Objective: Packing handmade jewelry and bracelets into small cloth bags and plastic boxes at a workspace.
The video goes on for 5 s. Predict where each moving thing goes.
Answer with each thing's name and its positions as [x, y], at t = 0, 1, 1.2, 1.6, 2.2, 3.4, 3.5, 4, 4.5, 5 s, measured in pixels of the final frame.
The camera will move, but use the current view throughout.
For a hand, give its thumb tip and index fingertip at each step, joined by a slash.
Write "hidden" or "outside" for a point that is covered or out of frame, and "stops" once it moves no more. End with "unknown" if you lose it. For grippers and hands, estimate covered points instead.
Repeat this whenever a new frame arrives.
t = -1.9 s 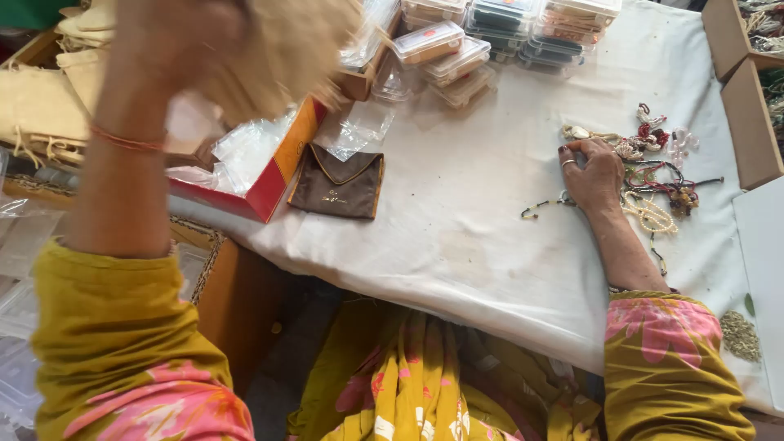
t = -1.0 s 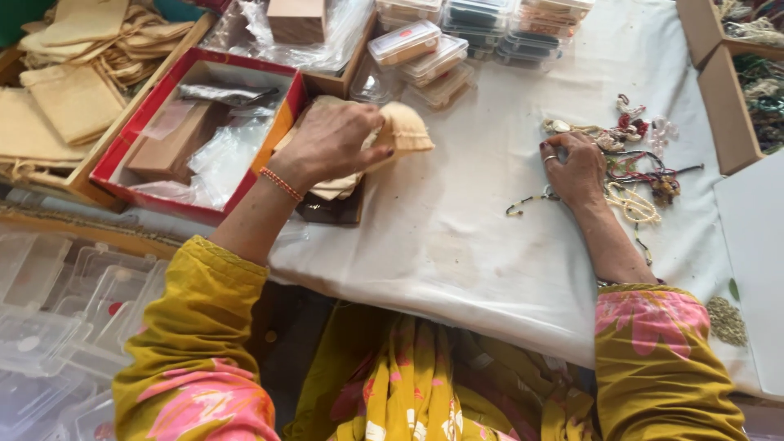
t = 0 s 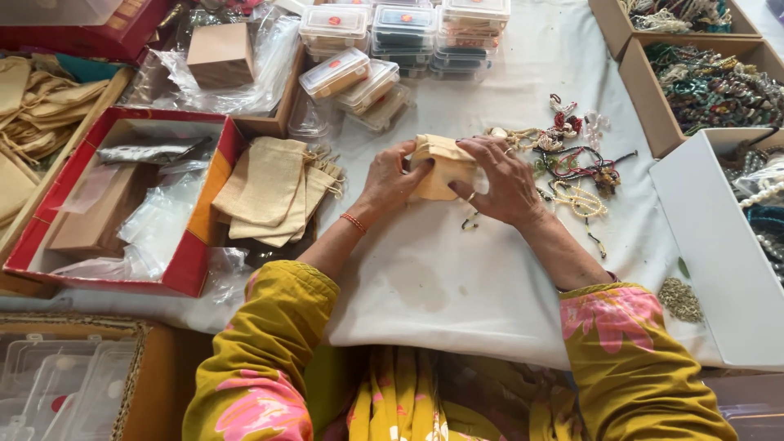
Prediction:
small beige drawstring pouch: [446, 172] [481, 135] [482, 135] [479, 133] [472, 141] [471, 148] [472, 141] [462, 134] [456, 130] [452, 126]
larger beige drawstring pouch: [435, 152] [301, 177] [312, 167] stops
cream and gold thread bracelet: [517, 137] [517, 137] [517, 137] [517, 137] [517, 137] [517, 137] [517, 137] [517, 137] [515, 131] [473, 159]
left hand: [431, 163]/[427, 143] [298, 210]/[283, 202] [358, 180]/[347, 165] [464, 169]/[461, 153] [468, 165]/[464, 153] [458, 165]/[461, 134] [453, 165]/[456, 136] [444, 157]/[454, 150] [444, 154]/[449, 131] [439, 153]/[445, 125]
right hand: [458, 177]/[461, 144] [494, 146]/[500, 140] [495, 148]/[501, 145] [489, 151]/[492, 147] [466, 178]/[471, 154] [487, 165]/[492, 162] [492, 161]/[498, 160] [490, 155]/[496, 155] [502, 159]/[511, 127] [491, 157]/[488, 155]

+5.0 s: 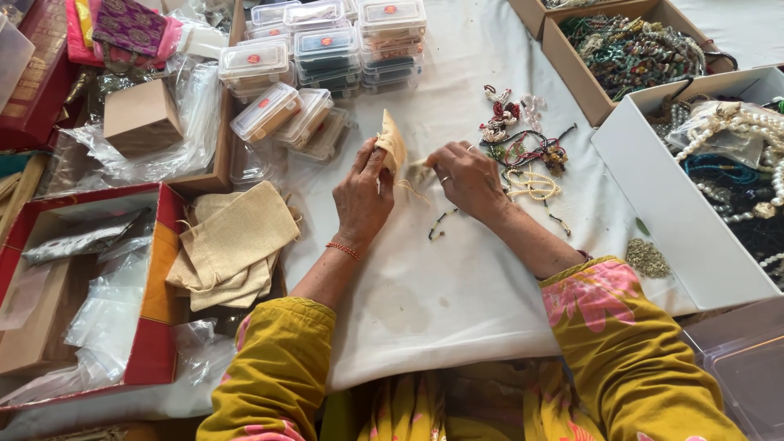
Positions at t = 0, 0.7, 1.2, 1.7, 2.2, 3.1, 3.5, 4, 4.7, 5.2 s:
small beige drawstring pouch: [391, 143] [380, 145] [396, 155] [401, 155] [404, 154] [387, 154] [385, 151] [393, 154] [398, 157] [413, 159]
cream and gold thread bracelet: [419, 172] [417, 185] [415, 181] [409, 185] [410, 188] [412, 193] [410, 187] [409, 186] [418, 186] hidden
left hand: [384, 172]/[384, 144] [377, 170]/[370, 141] [385, 177]/[390, 156] [395, 181]/[397, 158] [398, 181]/[400, 159] [382, 174]/[374, 154] [386, 175]/[377, 147] [404, 190]/[403, 159] [418, 187]/[413, 159] [418, 196]/[419, 162]
right hand: [436, 165]/[432, 164] [413, 198]/[411, 171] [425, 186]/[418, 171] [413, 182]/[414, 175] [414, 189]/[423, 190] [408, 206]/[410, 177] [418, 184]/[423, 177] [411, 187]/[402, 170] [422, 188]/[421, 150] [420, 184]/[428, 156]

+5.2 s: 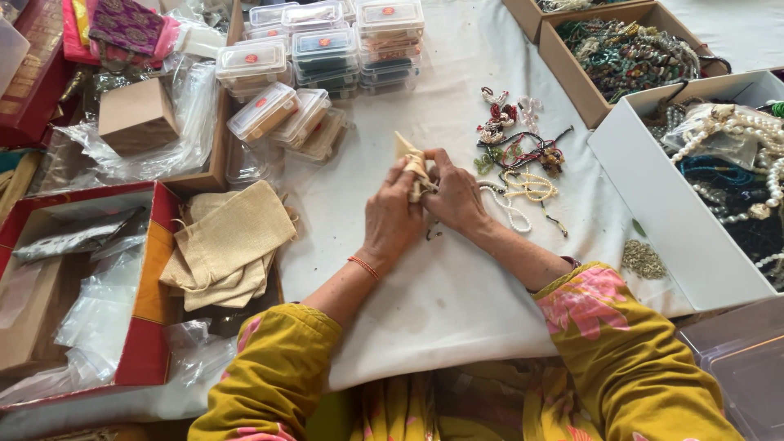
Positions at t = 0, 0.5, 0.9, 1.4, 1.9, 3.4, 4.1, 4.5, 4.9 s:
small beige drawstring pouch: [410, 159] [394, 160] [405, 160] [419, 161] [423, 160] [415, 171] [416, 175] [419, 163] [419, 166]
left hand: [415, 196]/[416, 163] [400, 184]/[391, 161] [411, 192]/[409, 164] [419, 200]/[424, 166] [421, 203]/[430, 170] [412, 172]/[409, 165] [403, 165]/[399, 157] [411, 171]/[407, 174] [404, 163]/[401, 163]
right hand: [416, 184]/[425, 157] [413, 186]/[405, 173] [412, 182]/[422, 154] [419, 179]/[425, 152] [421, 177]/[427, 146] [425, 165]/[424, 157] [422, 168]/[418, 161] [427, 166]/[424, 151] [423, 169]/[419, 151]

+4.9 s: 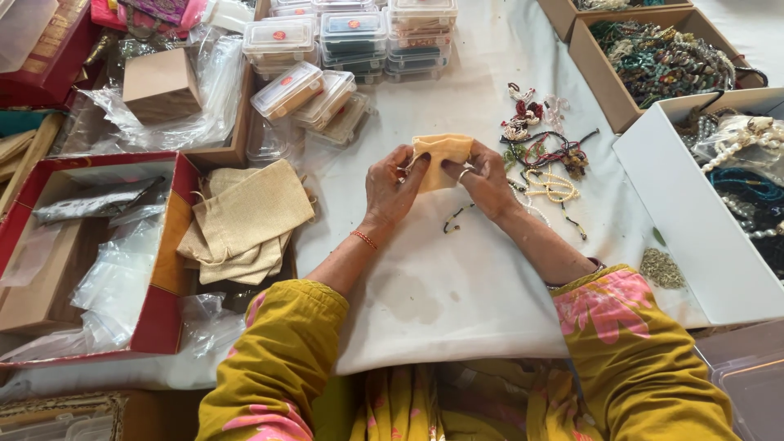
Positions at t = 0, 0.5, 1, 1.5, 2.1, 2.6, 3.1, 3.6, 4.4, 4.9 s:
small beige drawstring pouch: [440, 160] [431, 159] [395, 153] [374, 163] stops
larger beige drawstring pouch: [255, 209] [255, 209] [255, 209] [255, 209] [255, 209] [248, 205] [300, 165] [412, 152] [405, 135] [436, 136]
left hand: [427, 155]/[424, 156] [429, 164]/[425, 165] [402, 156]/[378, 118] [426, 215]/[431, 187] [258, 249]/[240, 223] [291, 242]/[272, 215] [283, 154]/[282, 149] [377, 127]/[383, 132] [399, 151]/[361, 120] [426, 174]/[429, 156]
right hand: [445, 164]/[441, 145] [447, 158]/[447, 147] [443, 163]/[442, 155] [443, 163]/[443, 159] [440, 166]/[439, 161] [442, 166]/[440, 161] [440, 164]/[440, 162] [432, 163]/[435, 158] [440, 157]/[436, 156] [441, 167]/[439, 149]

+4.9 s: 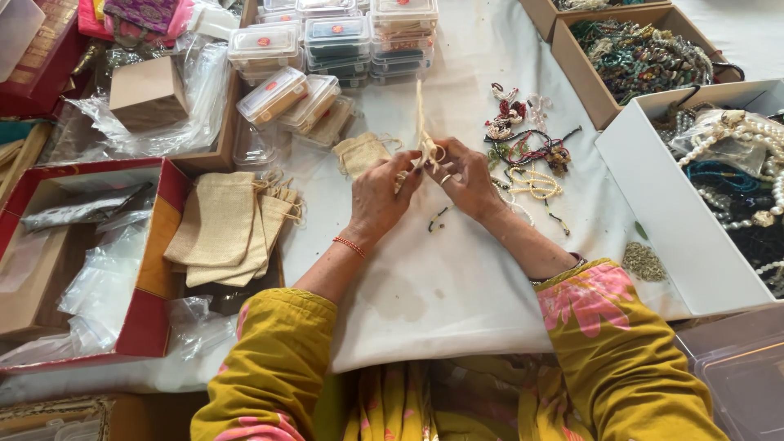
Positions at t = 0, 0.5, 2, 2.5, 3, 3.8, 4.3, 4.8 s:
larger beige drawstring pouch: [424, 132] [415, 139] [408, 134] [420, 136] [425, 134] [410, 137] [413, 131] [420, 142]
red and white beaded bracelet: [505, 111] [505, 111] [416, 188] [413, 178] [425, 178] [410, 162] [420, 159] hidden
left hand: [415, 171]/[418, 153] [399, 158]/[394, 154] [387, 166]/[386, 138] [398, 179]/[396, 147] [414, 186]/[416, 151] [407, 174]/[390, 144] [410, 182]/[407, 146] [429, 201]/[443, 169]
right hand: [430, 163]/[428, 145] [431, 157]/[430, 146] [420, 198]/[407, 180] [415, 179]/[410, 160] [423, 167]/[441, 131] [422, 167]/[424, 152] [417, 172]/[434, 142] [428, 168]/[443, 142]

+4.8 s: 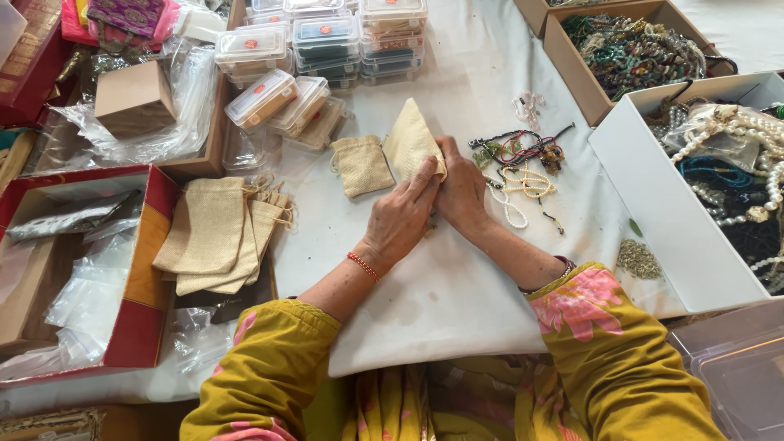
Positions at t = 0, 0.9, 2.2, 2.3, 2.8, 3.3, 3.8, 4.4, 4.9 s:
larger beige drawstring pouch: [413, 143] [409, 138] [406, 165] [411, 162] [412, 156] [411, 153] [417, 164] [416, 170] [416, 171]
left hand: [423, 203]/[436, 170] [402, 184]/[405, 149] [387, 174]/[400, 146] [385, 167]/[385, 134] [411, 167]/[405, 153] [400, 158]/[404, 158] [406, 166]/[399, 148] [409, 174]/[408, 153] [396, 173]/[401, 161]
right hand: [421, 169]/[436, 143] [410, 168]/[427, 137] [421, 166]/[424, 143] [425, 156]/[432, 147] [426, 155]/[421, 148] [421, 160]/[421, 153] [444, 147]/[441, 144] [438, 171]/[427, 154] [432, 160]/[424, 150]

